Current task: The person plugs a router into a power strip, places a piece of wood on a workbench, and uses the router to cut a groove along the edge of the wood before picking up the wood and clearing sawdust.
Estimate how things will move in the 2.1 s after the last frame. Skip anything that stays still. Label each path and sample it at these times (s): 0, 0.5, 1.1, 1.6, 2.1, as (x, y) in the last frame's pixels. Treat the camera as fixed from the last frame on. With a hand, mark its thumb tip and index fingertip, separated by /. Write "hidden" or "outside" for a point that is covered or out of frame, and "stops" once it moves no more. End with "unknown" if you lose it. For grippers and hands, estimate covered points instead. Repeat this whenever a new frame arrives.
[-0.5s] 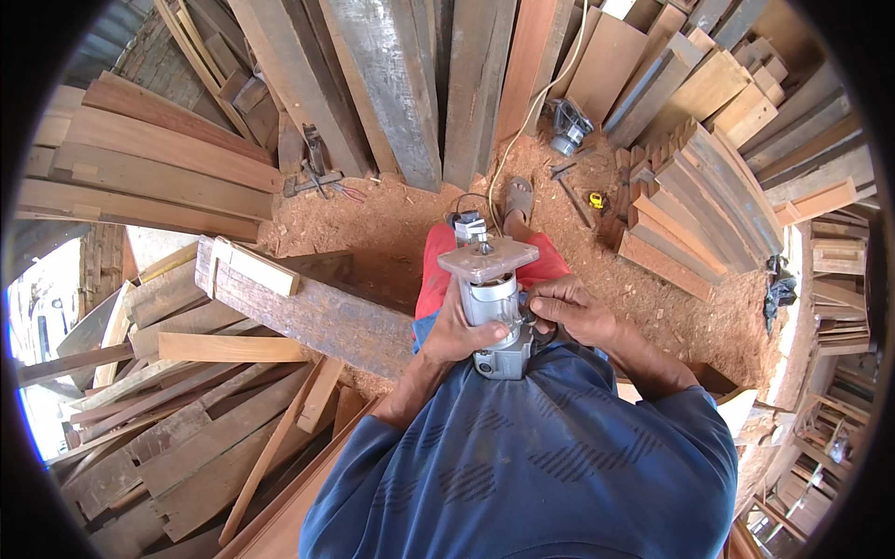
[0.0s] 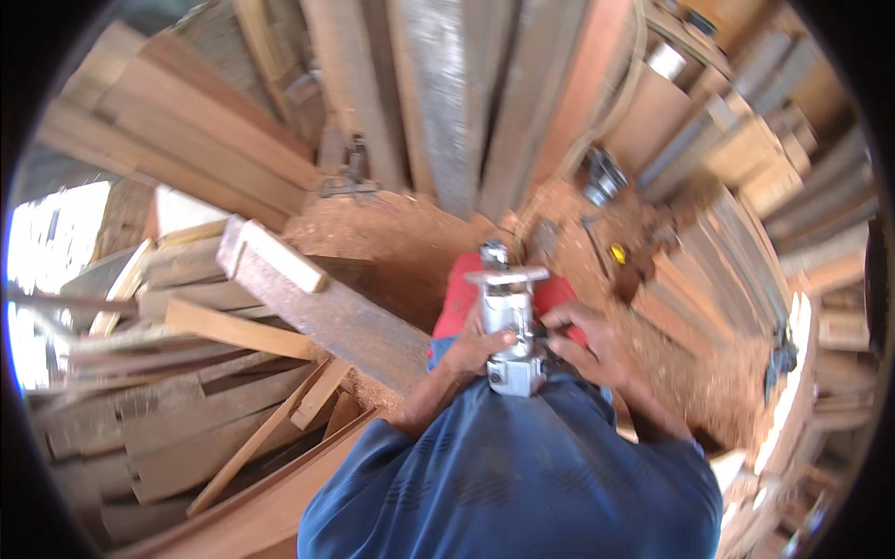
left hand: (515, 337)/(522, 294) (523, 327)/(538, 287) (516, 330)/(525, 303) (526, 321)/(527, 281) (510, 326)/(505, 279)
right hand: (555, 342)/(553, 325) (555, 336)/(555, 317) (544, 339)/(543, 319) (555, 324)/(549, 317) (540, 320)/(539, 317)

